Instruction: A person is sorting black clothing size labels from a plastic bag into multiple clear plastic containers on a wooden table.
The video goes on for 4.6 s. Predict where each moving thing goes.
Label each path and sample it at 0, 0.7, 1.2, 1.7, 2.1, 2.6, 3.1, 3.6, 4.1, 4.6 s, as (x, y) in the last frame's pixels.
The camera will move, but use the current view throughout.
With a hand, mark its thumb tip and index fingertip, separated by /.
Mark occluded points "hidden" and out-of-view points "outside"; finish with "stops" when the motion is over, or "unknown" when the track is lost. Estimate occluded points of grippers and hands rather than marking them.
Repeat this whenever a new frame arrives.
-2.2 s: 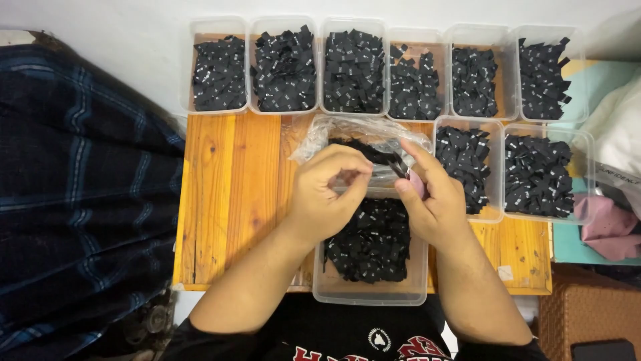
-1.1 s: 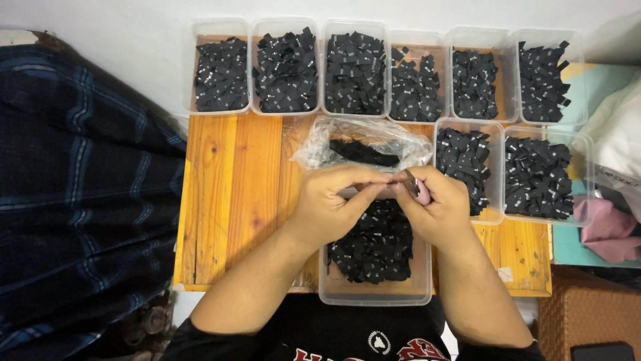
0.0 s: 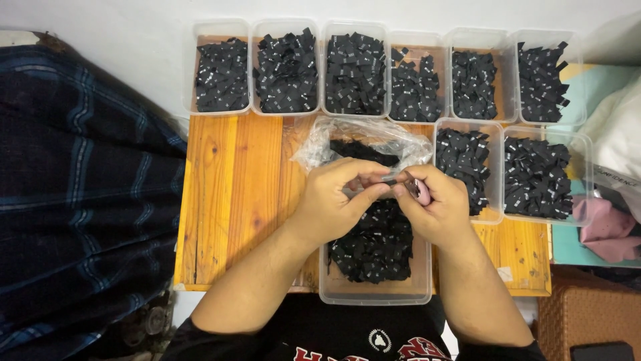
pink-handled thread snips: (418, 190) (417, 190) (406, 184) (399, 188) stops
small black size label: (391, 178) (391, 179) (380, 171) (381, 177) stops
left hand: (391, 184)/(389, 173) (388, 180)/(391, 179) (369, 167)/(375, 167) (377, 173)/(381, 173) (379, 174)/(383, 176) stops
right hand: (397, 183)/(398, 179) (394, 185)/(396, 175) (398, 190)/(391, 176) (390, 190)/(386, 186) (393, 188)/(387, 187) (394, 190)/(389, 189) (394, 188)/(387, 190) (396, 190)/(391, 193) stops

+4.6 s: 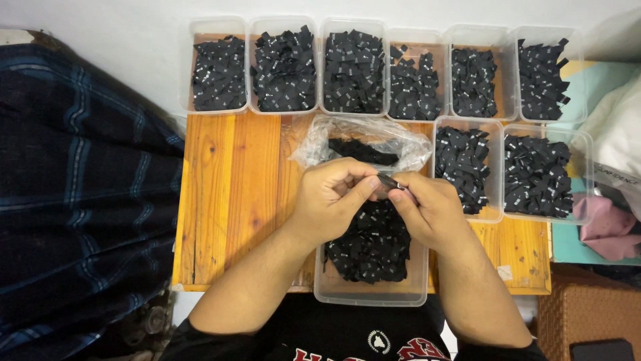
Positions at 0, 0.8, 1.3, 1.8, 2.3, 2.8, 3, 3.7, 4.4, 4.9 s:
pink-handled thread snips: (399, 186) (402, 182) (404, 183) (406, 178) (410, 181) (457, 171) (469, 168) (433, 195) (576, 193) (528, 186)
small black size label: (381, 176) (383, 175) (362, 160) (364, 153) (367, 158) (357, 154) (312, 123) (401, 185) hidden hidden
left hand: (379, 174)/(382, 180) (378, 174)/(382, 178) (355, 157)/(360, 158) (357, 158)/(362, 143) (362, 164)/(364, 143) (350, 159)/(350, 134) (308, 132)/(293, 104) (405, 204)/(405, 185) (387, 241)/(387, 252) (407, 239)/(426, 220)
right hand: (393, 187)/(389, 193) (396, 182)/(390, 188) (394, 185)/(390, 169) (400, 183)/(392, 154) (394, 189)/(398, 148) (439, 172)/(438, 146) (451, 166)/(451, 143) (408, 190)/(416, 183) (568, 191)/(575, 176) (511, 183)/(524, 161)

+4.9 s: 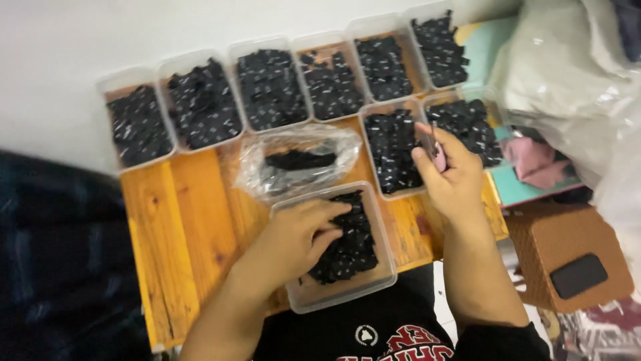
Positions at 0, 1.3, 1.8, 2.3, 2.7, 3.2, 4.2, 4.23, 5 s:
pink-handled thread snips: (434, 151) (331, 170) (337, 167) (341, 166) (337, 172) (338, 170) (317, 169) (318, 169) (317, 179)
left hand: (340, 233)/(351, 211) (289, 183)/(283, 172) (291, 187)/(294, 185) (293, 187)/(298, 185) (292, 183)/(290, 173) (294, 180)/(291, 172) (280, 179)/(284, 173) stops
right hand: (420, 153)/(422, 131) (309, 177)/(308, 171) (319, 171)/(314, 167) (316, 170)/(316, 167) (312, 173)/(310, 171) (311, 174)/(311, 172) (316, 169)/(304, 168) (316, 170)/(306, 169) (312, 182)/(313, 187)

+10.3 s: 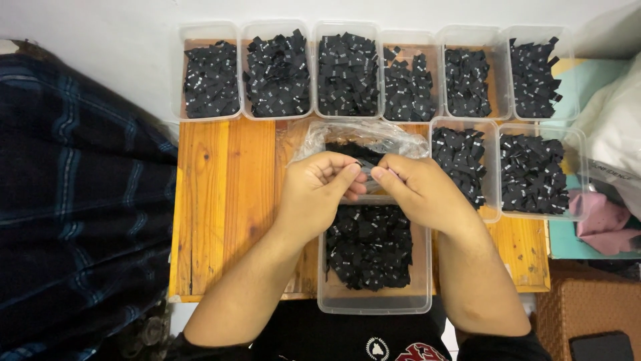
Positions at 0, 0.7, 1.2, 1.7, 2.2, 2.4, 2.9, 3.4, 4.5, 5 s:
pink-handled thread snips: (383, 168) (385, 177) (384, 176) (383, 176) (384, 176) (384, 177) (384, 176) (385, 177) (390, 173) (410, 177)
small black size label: (361, 163) (358, 165) (359, 166) (359, 166) (359, 167) (360, 167) (360, 167) (363, 169) (362, 168) (373, 176)
left hand: (356, 164)/(360, 165) (352, 166)/(357, 164) (354, 167)/(358, 164) (353, 166)/(357, 164) (353, 166)/(358, 163) (354, 167)/(359, 165) (356, 168)/(360, 165) (359, 170)/(362, 167) (358, 170)/(363, 164) (371, 178)/(371, 152)
right hand: (379, 170)/(379, 187) (380, 178)/(379, 187) (380, 177)/(380, 189) (381, 175)/(379, 187) (380, 174)/(379, 188) (379, 176)/(378, 186) (380, 174)/(378, 187) (378, 175)/(377, 187) (383, 175)/(379, 178) (387, 181)/(388, 174)

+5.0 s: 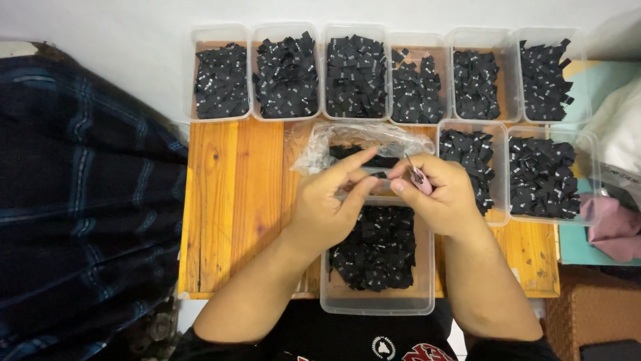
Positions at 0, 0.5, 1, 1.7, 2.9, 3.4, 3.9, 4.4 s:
pink-handled thread snips: (418, 178) (420, 175) (445, 158) (535, 94) hidden (443, 197) (444, 191) (424, 192)
small black size label: (381, 176) (387, 180) (415, 159) hidden hidden hidden hidden hidden
small black size label: hidden hidden hidden hidden hidden (397, 207) (401, 195) (383, 179)
left hand: (378, 178)/(378, 152) (383, 184)/(384, 163) (398, 214)/(391, 200) (372, 193)/(393, 194) (395, 241)/(395, 243) (392, 210)/(395, 219) (392, 199)/(401, 191) (371, 171)/(382, 166)
right hand: (395, 182)/(396, 174) (395, 178)/(396, 176) (416, 157)/(419, 153) (523, 96)/(527, 115) (577, 327)/(543, 356) (404, 209)/(405, 194) (402, 194)/(405, 190) (389, 178)/(387, 174)

